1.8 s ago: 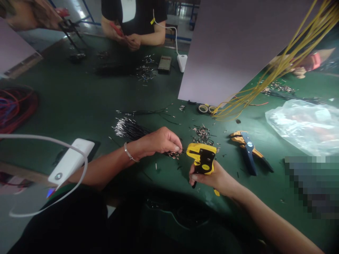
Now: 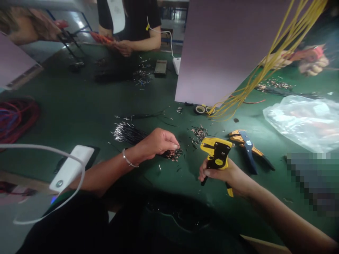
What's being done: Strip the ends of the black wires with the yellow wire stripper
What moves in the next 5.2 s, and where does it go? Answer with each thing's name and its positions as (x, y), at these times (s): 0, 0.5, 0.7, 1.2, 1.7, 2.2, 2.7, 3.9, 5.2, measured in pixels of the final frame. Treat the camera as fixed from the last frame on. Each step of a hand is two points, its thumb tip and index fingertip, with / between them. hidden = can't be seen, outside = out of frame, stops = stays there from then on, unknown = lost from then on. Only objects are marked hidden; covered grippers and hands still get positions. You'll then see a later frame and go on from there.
yellow and black wire stripper: (218, 157) (205, 156) (200, 159) (198, 159) (199, 162) (201, 163) (201, 161) (209, 155) (213, 154)
short black wire: (168, 148) (169, 148) (170, 149) (169, 151) (168, 154) (169, 154) (170, 154) (170, 149) (181, 165)
left hand: (179, 147)/(179, 148) (179, 148)/(179, 149) (181, 149)/(181, 151) (180, 152)/(179, 154) (180, 156)/(178, 156) (180, 159)/(179, 157) (182, 154)/(181, 157) (180, 149)/(179, 150) (185, 165)/(190, 172)
right hand: (204, 173)/(206, 170) (196, 177)/(193, 171) (192, 180)/(189, 175) (189, 181)/(188, 177) (186, 181)/(191, 182) (187, 180)/(193, 181) (192, 177)/(196, 179) (196, 172)/(196, 168) (195, 165)/(195, 163)

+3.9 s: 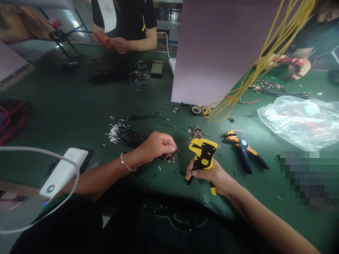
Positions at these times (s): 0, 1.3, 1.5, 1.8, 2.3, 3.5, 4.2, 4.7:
yellow and black wire stripper: (204, 156) (209, 154) (209, 155) (213, 154) (215, 154) (199, 164) stops
short black wire: (166, 150) (176, 166) (175, 165) (172, 163) (172, 165) (166, 156) stops
left hand: (176, 150)/(175, 151) (181, 166)/(186, 173) (181, 166)/(185, 172) (180, 165)/(183, 167) (183, 164)/(181, 171) (178, 156)/(179, 159) stops
right hand: (192, 173)/(192, 169) (191, 167)/(191, 164) (192, 167)/(192, 165) (197, 168)/(196, 166) (200, 170)/(199, 168) (188, 183)/(186, 180) (187, 182)/(187, 181) (187, 181)/(187, 181)

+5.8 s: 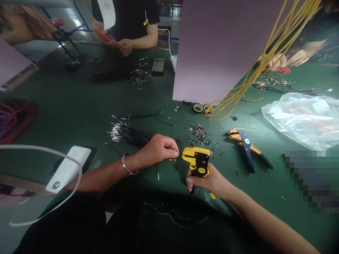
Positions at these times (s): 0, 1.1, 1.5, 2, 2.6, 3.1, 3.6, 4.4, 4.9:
yellow and black wire stripper: (200, 163) (199, 164) (200, 163) (199, 161) (202, 160) (198, 159) (198, 158) (200, 158) (210, 152)
right hand: (186, 179)/(190, 179) (185, 180)/(191, 179) (186, 177)/(192, 180) (188, 177)/(192, 181) (189, 177)/(193, 180) (189, 176)/(193, 179) (189, 175)/(193, 178) (190, 174)/(193, 177) (195, 165)/(197, 166)

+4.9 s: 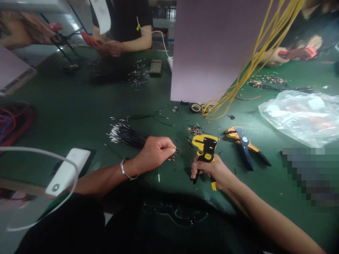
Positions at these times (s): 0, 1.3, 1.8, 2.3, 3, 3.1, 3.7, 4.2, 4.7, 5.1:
yellow and black wire stripper: (207, 151) (197, 161) (197, 161) (198, 160) (200, 162) (200, 160) (206, 152) (200, 155) (201, 153) (199, 155)
left hand: (173, 149)/(174, 154) (176, 154)/(176, 155) (177, 154)/(176, 155) (176, 153)/(176, 157) (178, 155)/(177, 160) (179, 156)/(177, 162) (175, 150)/(174, 153) (175, 149)/(174, 152) stops
right hand: (193, 164)/(195, 165) (184, 178)/(188, 179) (184, 177)/(189, 178) (186, 177)/(191, 181) (191, 173)/(195, 175) (191, 171)/(195, 175) (192, 164)/(195, 164) (190, 172)/(190, 170) (196, 171)/(191, 169) (192, 174)/(186, 169)

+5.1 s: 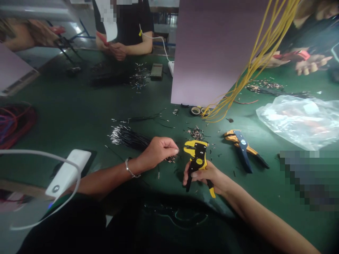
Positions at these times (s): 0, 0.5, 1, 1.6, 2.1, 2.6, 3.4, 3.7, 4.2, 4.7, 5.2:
yellow and black wire stripper: (199, 157) (201, 155) (199, 159) (198, 179) (197, 179) (197, 183) (200, 186) stops
short black wire: (166, 152) (165, 150) (164, 147) (165, 148) (166, 151) (165, 151) (173, 163) (180, 164) (196, 153) (194, 157) (189, 157)
left hand: (178, 152)/(177, 153) (177, 148)/(174, 149) (177, 144)/(173, 146) (178, 148)/(174, 149) (179, 150)/(175, 152) (177, 149)/(174, 151) (184, 165)/(184, 164) (185, 165)/(185, 164) (179, 161)/(187, 148) (179, 170)/(182, 170) (182, 164)/(183, 164)
right hand: (192, 176)/(187, 171) (196, 172)/(191, 167) (194, 175)/(189, 170) (195, 189)/(195, 197) (190, 177)/(202, 194) (194, 182)/(205, 192) (187, 162)/(191, 166) (197, 157)/(199, 163) (211, 148)/(213, 155) (212, 147)/(214, 154) (201, 149)/(198, 154)

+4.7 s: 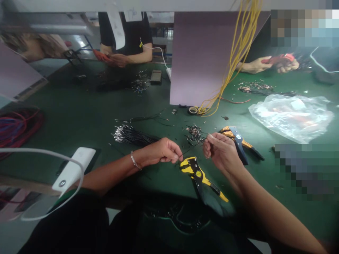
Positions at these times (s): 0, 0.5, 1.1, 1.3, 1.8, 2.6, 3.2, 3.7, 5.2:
yellow and black wire stripper: (199, 175) (199, 175) (199, 175) (199, 175) (199, 175) (199, 175) (199, 176) (194, 172) (188, 169)
short black wire: (192, 147) (187, 148) (185, 155) (185, 155) (188, 145) (186, 144) (180, 144) (182, 144) (181, 126)
left hand: (178, 160)/(182, 160) (181, 154)/(182, 155) (183, 159)/(185, 161) (181, 159)/(183, 161) (179, 152)/(179, 152) (174, 143)/(175, 143) (178, 142)/(177, 144) (179, 146)/(179, 146) (169, 136)/(170, 136)
right hand: (207, 136)/(210, 144) (198, 139)/(196, 145) (188, 152)/(192, 155) (189, 150)/(193, 155) (198, 141)/(200, 145) (202, 137)/(202, 143) (201, 194)/(207, 184) (197, 179)/(199, 182) (197, 175)/(190, 157)

